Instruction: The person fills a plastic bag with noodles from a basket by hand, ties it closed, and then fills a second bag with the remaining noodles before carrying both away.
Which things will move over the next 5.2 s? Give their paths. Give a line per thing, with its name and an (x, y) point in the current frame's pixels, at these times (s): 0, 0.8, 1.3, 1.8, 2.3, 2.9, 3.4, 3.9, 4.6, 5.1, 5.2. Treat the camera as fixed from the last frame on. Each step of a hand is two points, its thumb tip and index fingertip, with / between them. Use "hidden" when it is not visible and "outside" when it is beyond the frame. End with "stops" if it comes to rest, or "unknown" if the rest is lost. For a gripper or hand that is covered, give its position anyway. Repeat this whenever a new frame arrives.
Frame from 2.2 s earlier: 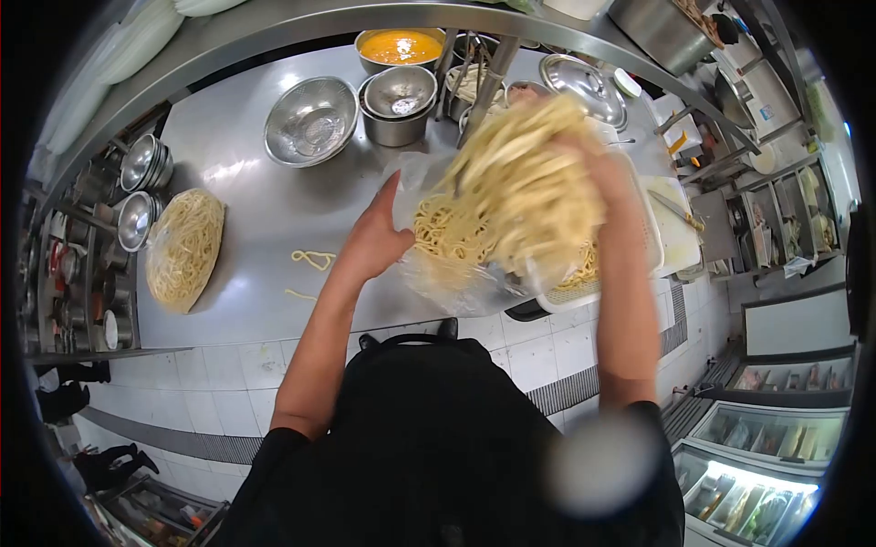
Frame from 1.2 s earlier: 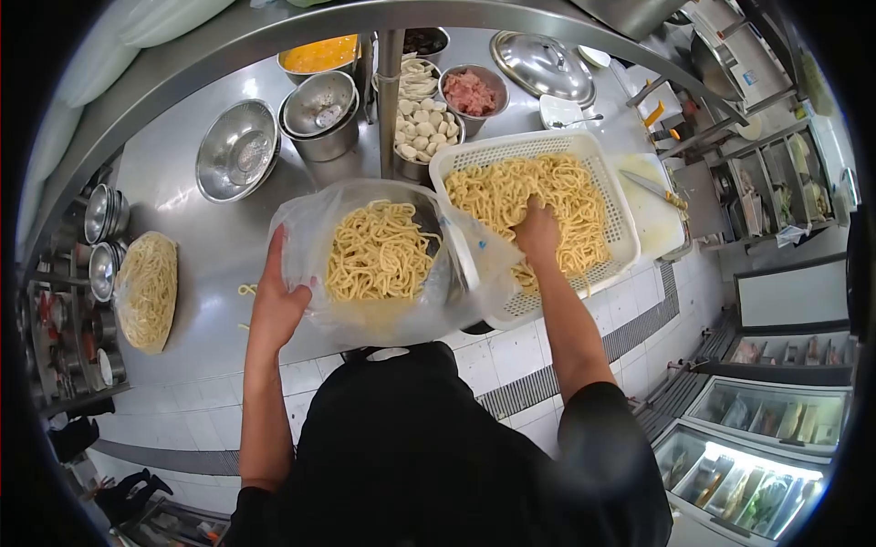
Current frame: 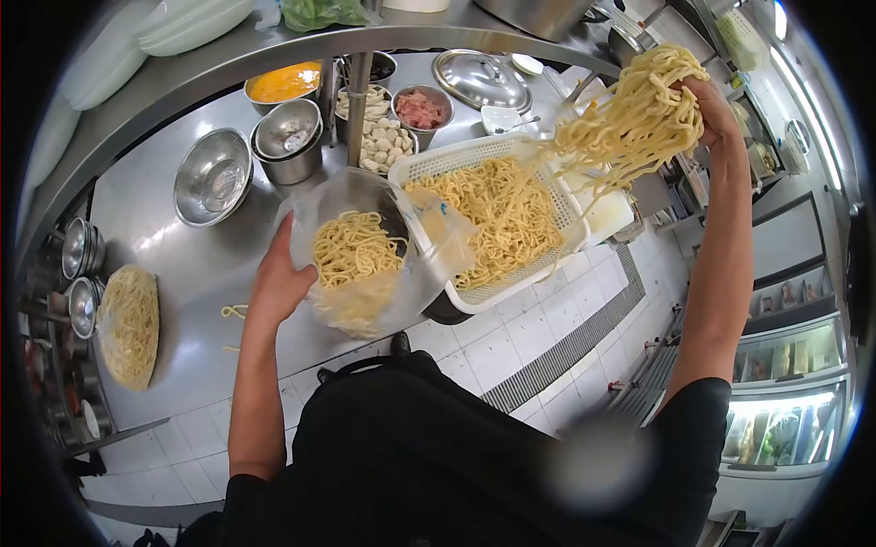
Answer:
clear plastic bag: (364, 257) (359, 263) (360, 266) (339, 282) (326, 272) (345, 278) (366, 256) (374, 245) (381, 239) stops
loose yellow noodles: (641, 120) (582, 130) (694, 35) (359, 144) (492, 211) (492, 211) (492, 211) (492, 211) (492, 211) (491, 211) (508, 203)
left hand: (306, 263)/(287, 209) (301, 268)/(298, 205) (312, 260)/(301, 196) (286, 265)/(270, 204) (261, 267)/(239, 211) (287, 278)/(277, 209) (286, 267)/(274, 200) (294, 259)/(283, 194) (320, 271)/(304, 197) (334, 284)/(314, 210) (331, 279)/(313, 203)
right hand: (674, 75)/(663, 71) (605, 97)/(596, 79) unknown

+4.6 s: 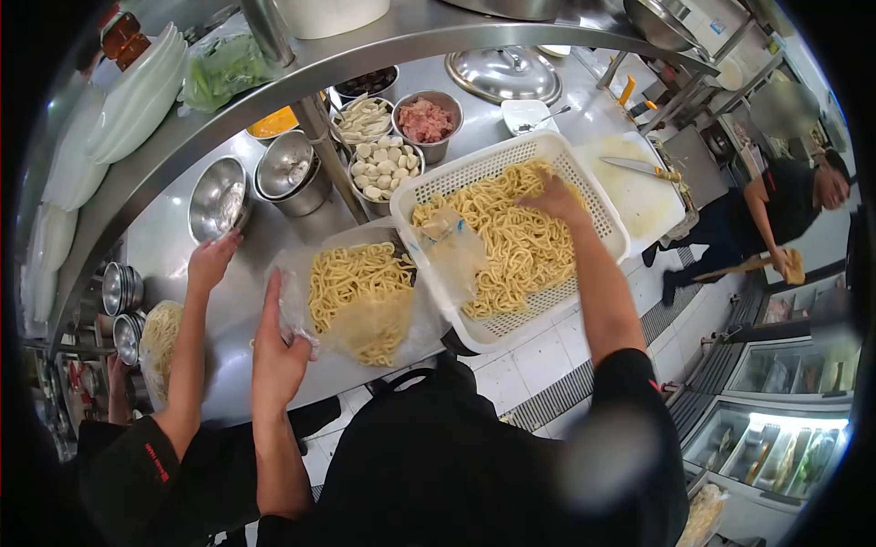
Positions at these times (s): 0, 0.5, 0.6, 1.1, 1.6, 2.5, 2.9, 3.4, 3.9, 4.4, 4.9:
clear plastic bag: (361, 298) (366, 297) (364, 301) (357, 316) (353, 322) (338, 326) (325, 330) (336, 327) (339, 329) (331, 328) (346, 330)
loose yellow noodles: (509, 239) (511, 230) (524, 226) (636, 125) (671, 87) (395, 108) (331, 279) (509, 241) stops
left hand: (300, 337)/(276, 266) (316, 348)/(289, 276) (312, 344)/(286, 270) (303, 307)/(277, 242) (305, 314)/(284, 237) (300, 294)/(277, 220) (274, 305)/(247, 241) (277, 320)/(248, 255) (279, 313)/(250, 246) (274, 329)/(243, 264) (278, 323)/(248, 255)
right hand: (519, 198)/(537, 169) (527, 196)/(532, 171) (542, 184)/(541, 168) (651, 82)/(639, 74) (707, 28)/(690, 28) (329, 42)/outside (330, 301)/(319, 278) (351, 287)/(335, 265) (319, 244)/(320, 235) (420, 277)/(426, 245) (296, 254)/(296, 232)

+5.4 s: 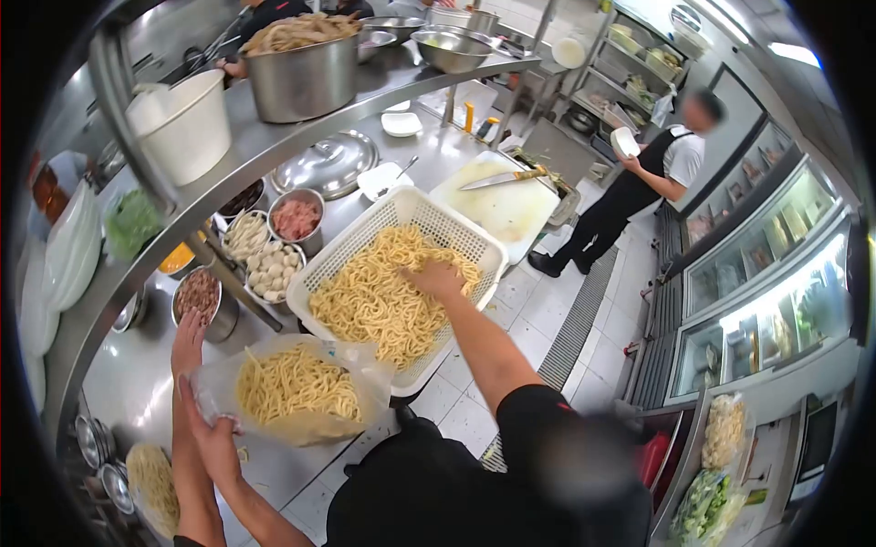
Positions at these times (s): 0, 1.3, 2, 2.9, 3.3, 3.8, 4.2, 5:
clear plastic bag: (298, 391) (290, 416) (284, 437) (273, 430) (281, 406) (289, 389) (293, 386) (295, 400)
loose yellow noodles: (389, 293) (359, 116) (271, 385) (388, 289) (388, 289) (388, 289) (389, 284) (401, 179)
left hand: (226, 414)/(185, 371) (231, 390)/(191, 345) (225, 409)/(175, 372) (221, 423)/(180, 378) (212, 432)/(191, 391) (210, 417)/(193, 382) (204, 417)/(188, 381) (215, 388)/(180, 340)
right hand: (389, 273)/(419, 245) (338, 68)/(331, 72) (242, 381)/(234, 371) (244, 393)/(243, 383) (364, 263)/(374, 236) (358, 325)/(344, 286) (366, 311)/(355, 285) (395, 154)/(383, 141)

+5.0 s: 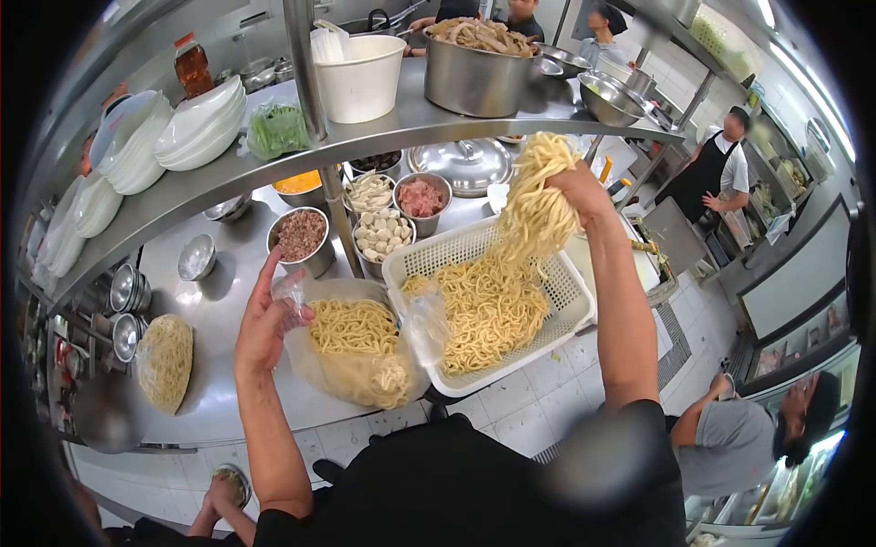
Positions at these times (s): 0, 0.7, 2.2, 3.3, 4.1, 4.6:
clear plastic bag: (356, 347) (355, 347) (317, 363) (367, 333) (356, 328) (313, 336)
loose yellow noodles: (537, 202) (550, 181) (342, 329) (464, 306) (464, 306) (479, 298)
left hand: (289, 302)/(277, 248) (290, 297)/(274, 252) (226, 301)/(228, 273) (256, 286)/(241, 266) (258, 288)/(245, 264) (250, 303)/(253, 267)
right hand: (538, 178)/(531, 162) (546, 161)/(540, 140) (355, 330)/(358, 321) (494, 290)/(493, 270) (470, 307)/(482, 272) (501, 265)/(508, 253)

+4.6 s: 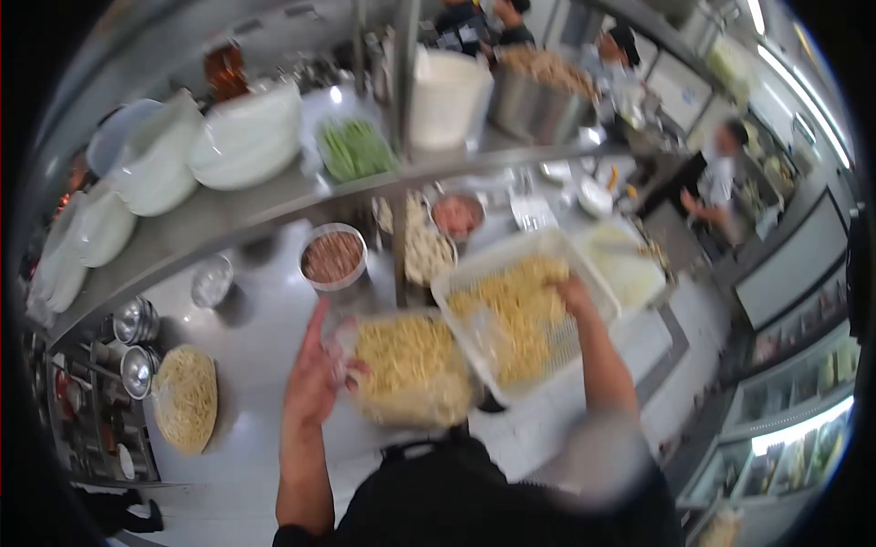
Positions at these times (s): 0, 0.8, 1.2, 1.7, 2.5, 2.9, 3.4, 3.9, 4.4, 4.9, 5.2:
clear plastic bag: (408, 369) (422, 378) (430, 389) (440, 371) (446, 365) (436, 375) (430, 376) (421, 373) (415, 376) (411, 375) (423, 374)
loose yellow noodles: (517, 312) (490, 264) (516, 325) (516, 325) (516, 325) (495, 325) (555, 268) (577, 230) (463, 260) (512, 319) (512, 319)
left hand: (336, 343)/(322, 299) (355, 307)/(338, 268) (356, 344)/(333, 294) (338, 337)/(313, 301) (356, 330)/(329, 296) (348, 339)/(325, 301) (350, 331)/(331, 291) (350, 320)/(334, 281) (335, 306)/(327, 270) (302, 313)/(294, 283) (322, 304)/(310, 273)
right hand: (544, 280)/(547, 269) (515, 273)/(498, 231) (383, 367)/(368, 335) (531, 263)/(541, 258) (492, 325)/(499, 301) (498, 309)/(498, 297) (554, 258)/(550, 244) (588, 221)/(578, 192) (467, 267)/(440, 224) (395, 327)/(390, 294) (411, 321)/(415, 313)

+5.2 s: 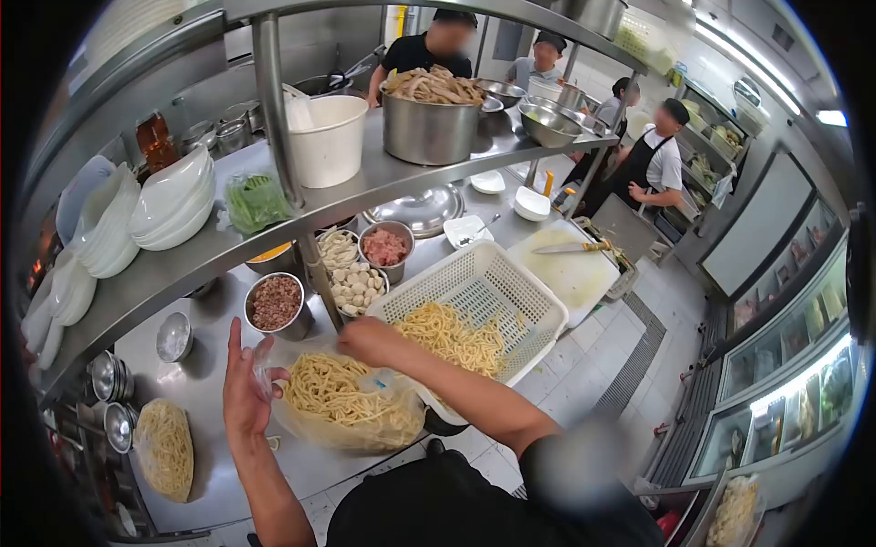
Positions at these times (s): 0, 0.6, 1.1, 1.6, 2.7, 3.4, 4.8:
clear plastic bag: (348, 401) (337, 401) (325, 404) (329, 388) (350, 386) (343, 396) (330, 395)
loose yellow noodles: (452, 339) (452, 339) (452, 339) (452, 339) (439, 332) (485, 257) (431, 350)
left hand: (244, 344)/(236, 317) (234, 356)/(229, 328) (240, 356)/(236, 326) (242, 344)/(239, 318) (248, 358)/(241, 333) (262, 345)/(257, 317) (244, 349)/(246, 322)
right hand: (340, 353)/(345, 345) (390, 365)/(390, 363) (270, 346)/(263, 333) (389, 385)/(388, 377) (422, 355)/(422, 330) (481, 248)/(470, 226) (386, 399)/(386, 398)

